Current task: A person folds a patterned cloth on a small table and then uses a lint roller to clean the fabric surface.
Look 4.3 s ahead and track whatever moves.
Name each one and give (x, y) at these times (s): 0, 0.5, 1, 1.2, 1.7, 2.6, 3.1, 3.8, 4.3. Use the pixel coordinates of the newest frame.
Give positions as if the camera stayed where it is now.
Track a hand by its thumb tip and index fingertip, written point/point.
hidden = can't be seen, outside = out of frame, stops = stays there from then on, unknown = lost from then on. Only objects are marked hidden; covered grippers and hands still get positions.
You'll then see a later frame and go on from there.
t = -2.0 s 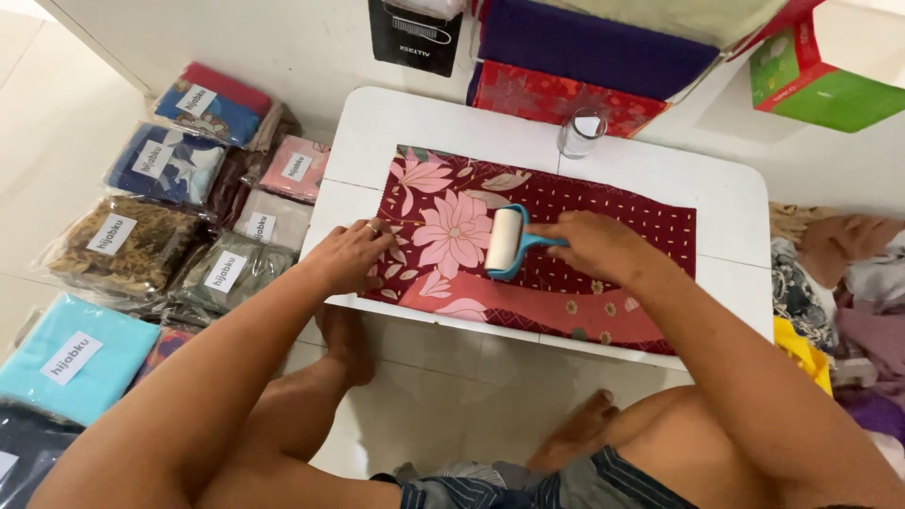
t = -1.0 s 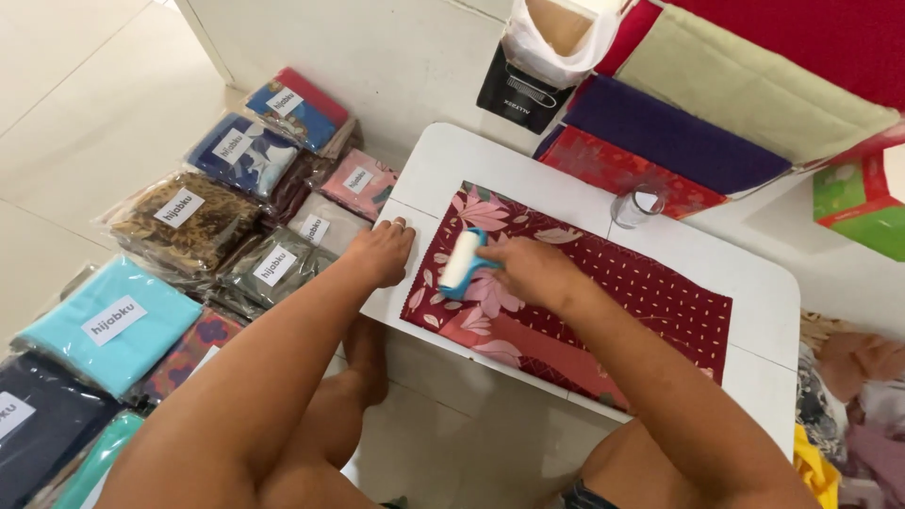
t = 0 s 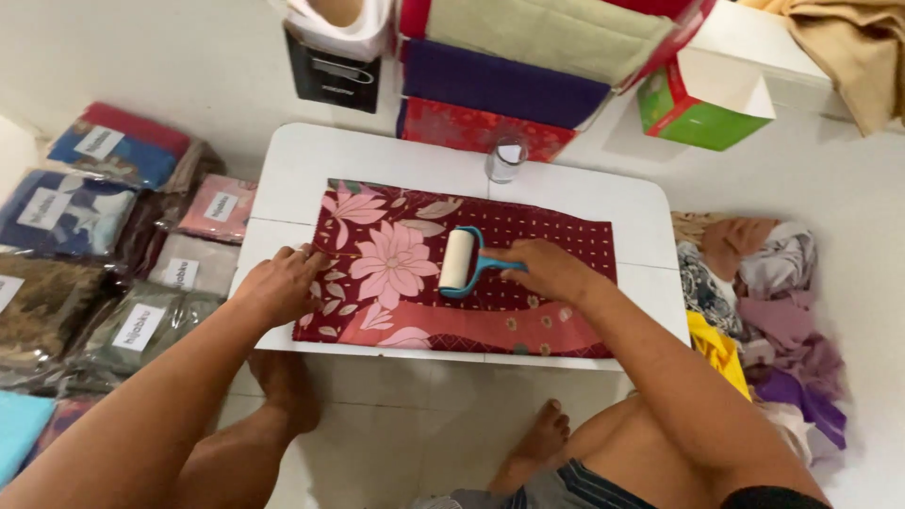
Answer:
blue-handled lint roller: (468, 262) (587, 277) (627, 284) (617, 298) (579, 217) (485, 259) (320, 211) (333, 209) (569, 231)
left hand: (316, 301)/(323, 268) (315, 305)/(319, 257) (318, 305)/(320, 250) (338, 277)/(326, 245) (338, 298)/(348, 245) (327, 298)/(321, 244) (310, 295)/(296, 242) (307, 307)/(318, 275) (320, 285)/(327, 268)
right hand: (508, 272)/(488, 257) (619, 285)/(599, 267) (663, 296)/(637, 274) (651, 319)/(634, 288) (586, 245)/(592, 225) (513, 259)/(498, 244) (349, 216)/(331, 196) (370, 212)/(350, 197) (594, 234)/(587, 224)

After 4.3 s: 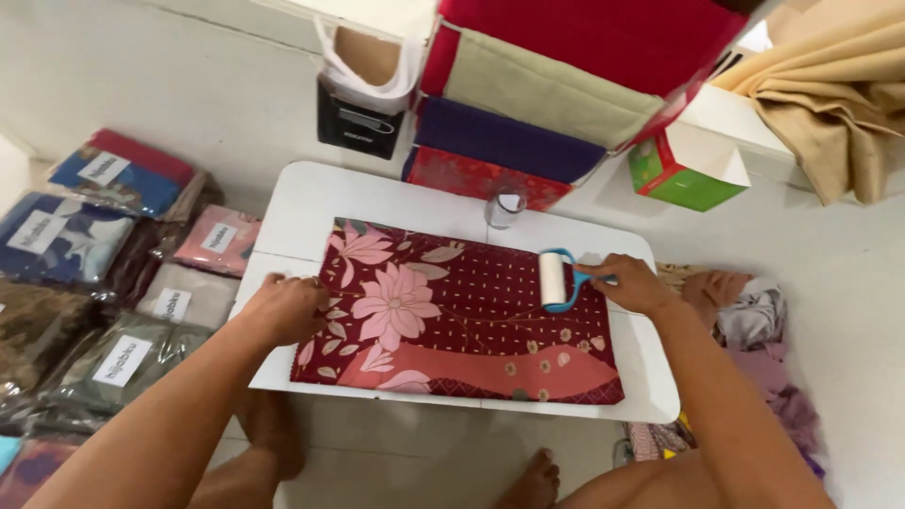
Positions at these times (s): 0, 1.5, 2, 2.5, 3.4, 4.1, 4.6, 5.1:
blue-handled lint roller: (564, 279) (661, 324) (669, 372) (568, 382) (522, 353) (591, 381) (374, 360) (331, 357)
left hand: (318, 322)/(326, 305) (325, 316)/(319, 271) (351, 353)/(344, 297) (388, 341)/(386, 298) (389, 349)/(363, 305) (316, 335)/(297, 300) (293, 320)/(288, 291) (290, 317)/(290, 295)
right hand: (588, 283)/(581, 273) (697, 338)/(687, 317) (699, 400)/(688, 356) (592, 396)/(577, 365) (554, 364)/(541, 351) (622, 392)/(606, 371) (402, 365)/(385, 349) (364, 370)/(346, 351)

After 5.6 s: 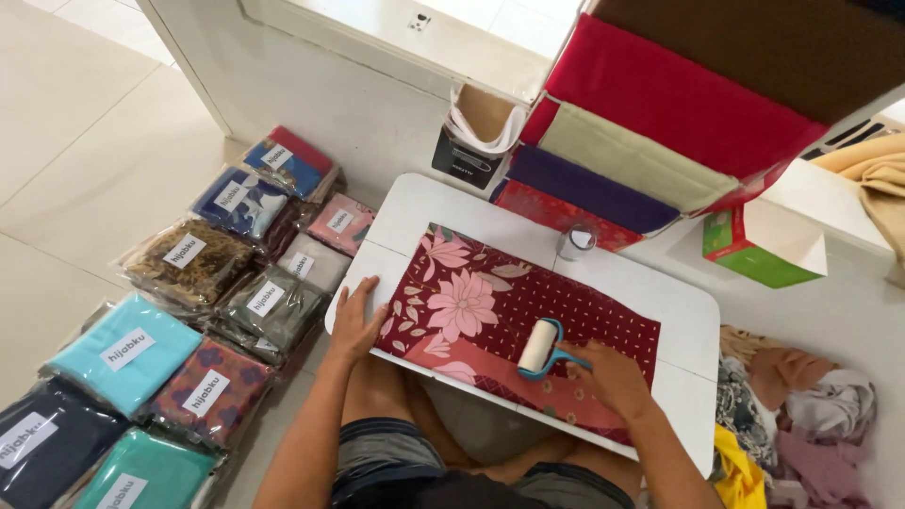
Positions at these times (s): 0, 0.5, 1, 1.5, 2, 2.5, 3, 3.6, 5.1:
blue-handled lint roller: (546, 351) (412, 274) (436, 255) (525, 281) (674, 342) (641, 400) (655, 329) (621, 426) (575, 324)
left hand: (386, 304)/(376, 278) (386, 313)/(377, 276) (406, 320)/(385, 282) (406, 318)/(399, 282) (407, 315)/(400, 280) (467, 339)/(458, 294) stops
right hand: (567, 362)/(554, 343) (437, 285)/(423, 267) (461, 268)/(450, 250) (551, 297)/(538, 278) (697, 359)/(688, 336) (636, 429)/(650, 407) (652, 352)/(664, 333) (618, 468)/(634, 438) (565, 352)/(576, 333)

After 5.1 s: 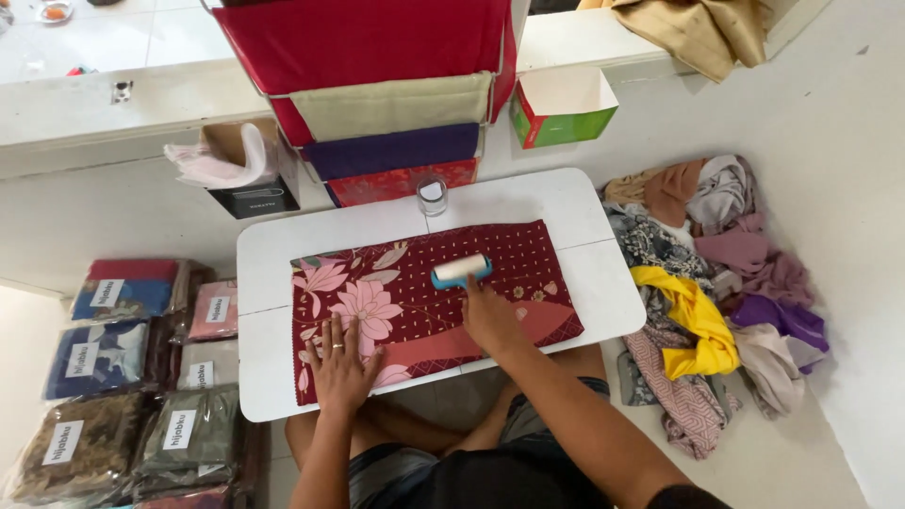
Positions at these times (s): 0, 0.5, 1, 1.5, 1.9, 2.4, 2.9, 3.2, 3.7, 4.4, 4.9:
blue-handled lint roller: (462, 274) (463, 303) (446, 348) (405, 248) (437, 356) (376, 355) (365, 303) (332, 289) (395, 255) (582, 83) (576, 112)
left hand: (384, 348)/(355, 317) (383, 346)/(354, 316) (362, 346)/(340, 315) (339, 367)/(315, 335) (339, 366)/(319, 334) (288, 359)/(281, 334) (298, 360)/(286, 333) (321, 360)/(299, 334) (332, 364)/(304, 332) (317, 336)/(299, 318) (324, 297)/(337, 270)
right hand: (466, 305)/(470, 281) (464, 340)/(471, 308) (448, 375)/(452, 341) (406, 274)/(412, 251) (451, 382)/(450, 355) (406, 355)/(388, 344) (392, 300)/(372, 292) (360, 282)/(341, 272) (430, 270)/(432, 242) (615, 105)/(624, 88) (538, 148)/(554, 106)

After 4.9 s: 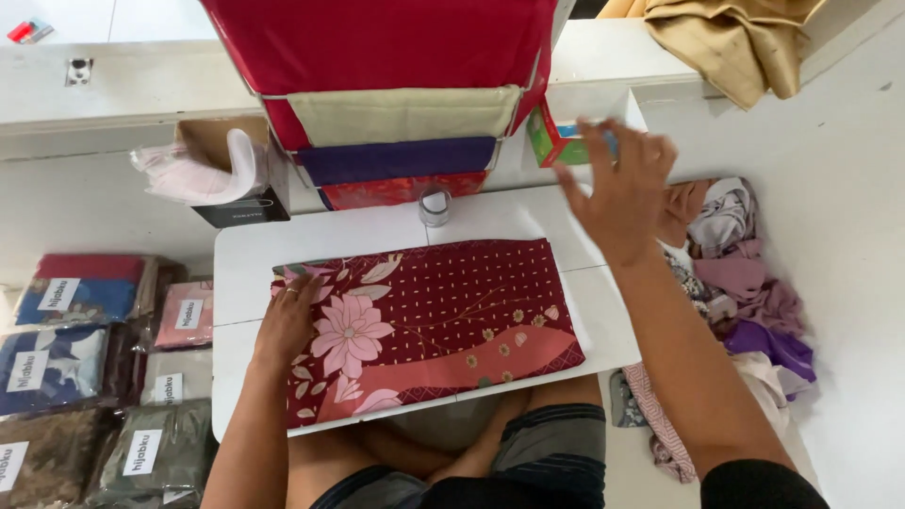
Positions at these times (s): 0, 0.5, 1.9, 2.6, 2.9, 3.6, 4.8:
left hand: (305, 308)/(320, 278) (316, 304)/(314, 279) (291, 336)/(301, 319) (291, 278)/(284, 274) (296, 277)/(283, 256) (305, 293)/(311, 283) (301, 426)/(313, 404)
right hand: (553, 170)/(576, 128) (504, 261)/(495, 236) (560, 285)/(551, 276) (544, 244)/(544, 237) (529, 245)/(541, 221) (529, 271)/(527, 257) (564, 375)/(555, 357)

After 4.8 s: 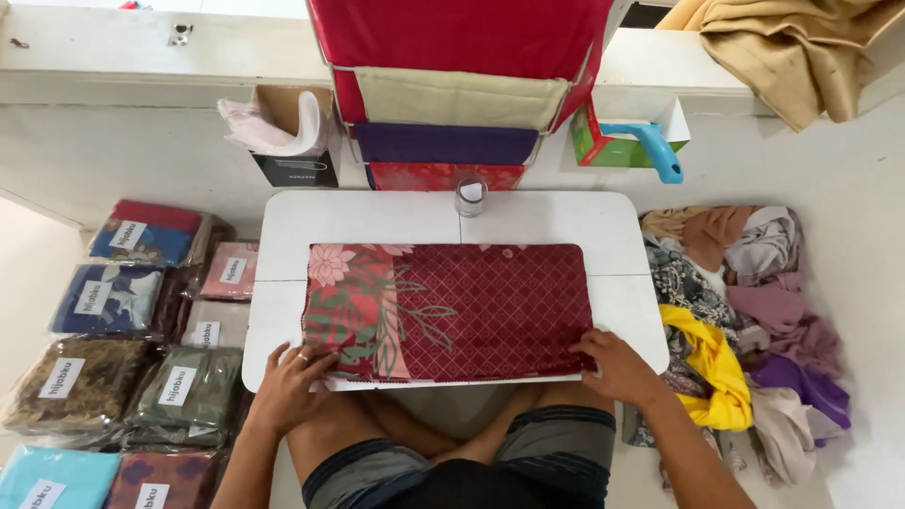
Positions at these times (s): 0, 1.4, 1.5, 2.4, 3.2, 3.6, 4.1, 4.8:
blue-handled lint roller: (641, 136) (641, 136) (641, 136) (585, 303) (571, 282) (574, 338) (584, 328) (579, 296)
left hand: (322, 379)/(335, 359) (366, 338)/(342, 291) (366, 334)/(340, 291) (386, 338)/(360, 296) (390, 338)/(364, 295) (392, 337)/(365, 295) (398, 337)/(380, 297) (573, 365)/(572, 359)
right hand: (580, 367)/(573, 349) (525, 327)/(546, 285) (527, 318)/(548, 278) (604, 333)/(607, 306) (573, 309)/(582, 285) (576, 368)/(584, 342) (599, 353)/(595, 327) (588, 322)/(585, 298)

